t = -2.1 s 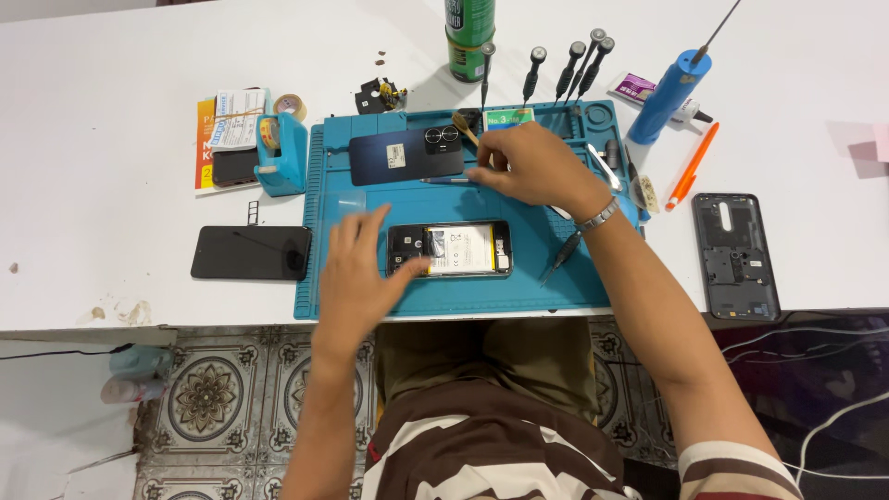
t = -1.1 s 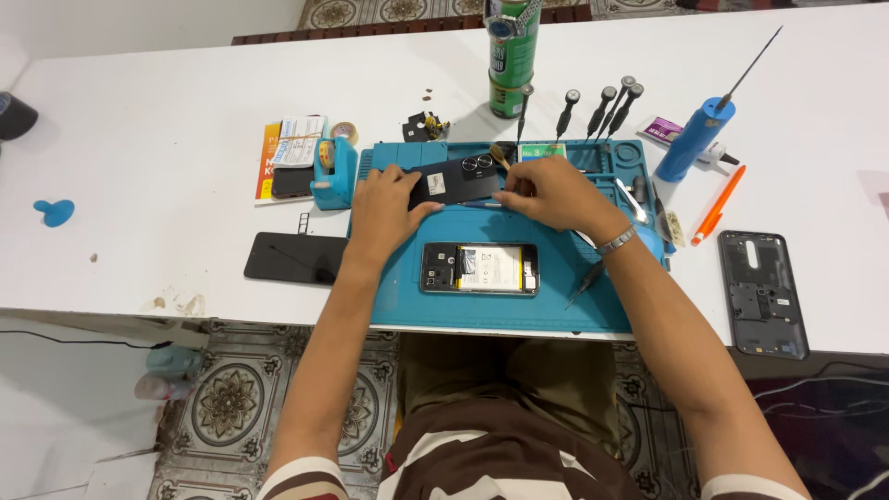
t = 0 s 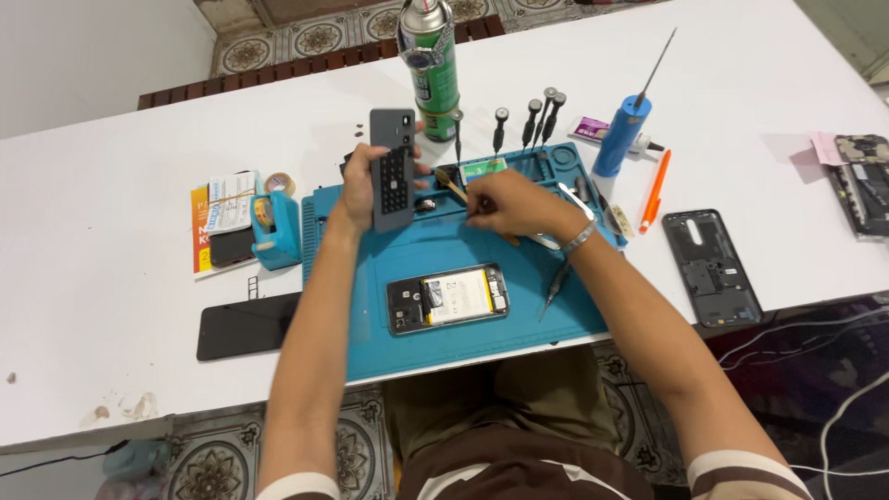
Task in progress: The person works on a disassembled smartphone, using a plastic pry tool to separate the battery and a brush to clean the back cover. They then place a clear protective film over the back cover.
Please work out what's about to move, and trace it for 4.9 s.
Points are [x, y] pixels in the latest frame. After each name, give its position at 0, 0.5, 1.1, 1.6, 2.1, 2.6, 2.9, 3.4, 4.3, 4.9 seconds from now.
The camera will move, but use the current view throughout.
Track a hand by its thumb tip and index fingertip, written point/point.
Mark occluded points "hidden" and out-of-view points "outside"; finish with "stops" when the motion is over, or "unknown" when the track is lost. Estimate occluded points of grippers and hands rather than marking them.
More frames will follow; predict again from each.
dark grey phone back cover: [393, 169] [394, 179] [402, 186] stops
thin blue pry tool: [472, 217] [450, 179] [460, 178] [466, 183] [463, 191] stops
left hand: [383, 138]/[424, 116] [345, 132]/[426, 140] [401, 143]/[424, 147] [416, 157]/[425, 151] stops
right hand: [470, 225]/[478, 214] [462, 186]/[468, 187] [473, 184]/[480, 187] [474, 187]/[482, 189] [475, 191]/[482, 193] [477, 189]/[482, 190] [475, 195]/[483, 195] stops

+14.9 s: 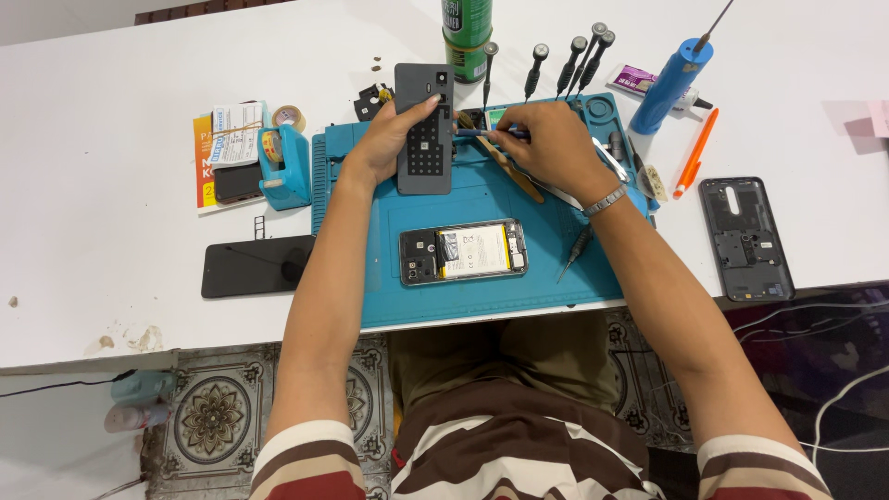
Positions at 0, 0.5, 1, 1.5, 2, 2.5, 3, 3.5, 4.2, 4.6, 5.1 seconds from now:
thin blue pry tool: [483, 132] [482, 132] [485, 133] [485, 129] [484, 130] [485, 129] [484, 128] [484, 141] [483, 146] [483, 169] [479, 166]
right hand: [491, 138]/[499, 134] [491, 138]/[502, 135] [491, 139]/[503, 137] [493, 138]/[503, 136] [491, 135]/[503, 134] [492, 136]/[502, 132] [488, 140]/[500, 137] [490, 144]/[502, 141] [490, 152]/[504, 147] [490, 171]/[504, 165] [491, 172]/[494, 165]

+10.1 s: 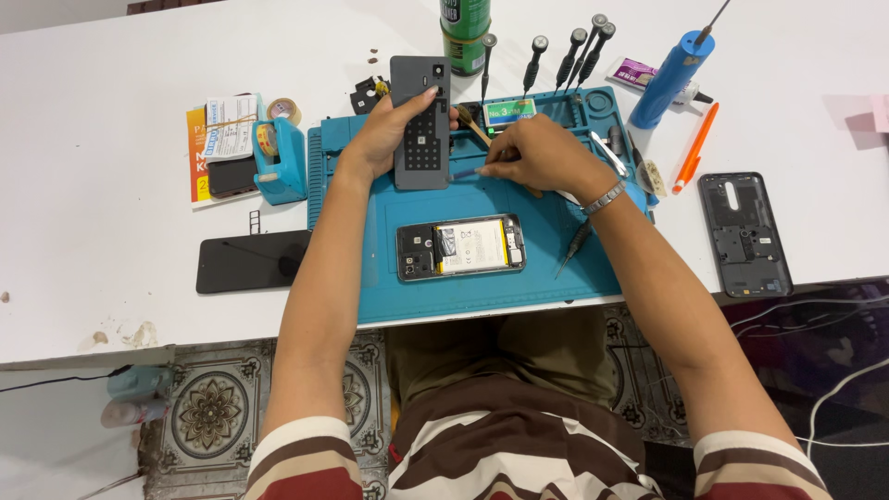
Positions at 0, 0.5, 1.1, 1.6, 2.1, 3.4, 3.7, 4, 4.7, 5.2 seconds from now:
thin blue pry tool: [475, 171] [477, 172] [457, 165] [451, 161] [454, 161] [447, 166] [452, 161] stops
left hand: [437, 88]/[451, 100] [438, 87]/[452, 99] [362, 61]/[454, 63] [349, 65]/[451, 62] [351, 66]/[452, 64] stops
right hand: [487, 176]/[497, 173] [488, 177]/[496, 170] [467, 172]/[470, 166] [463, 170]/[463, 163] [465, 168]/[465, 161] [459, 172]/[461, 165] [463, 165]/[466, 158] stops

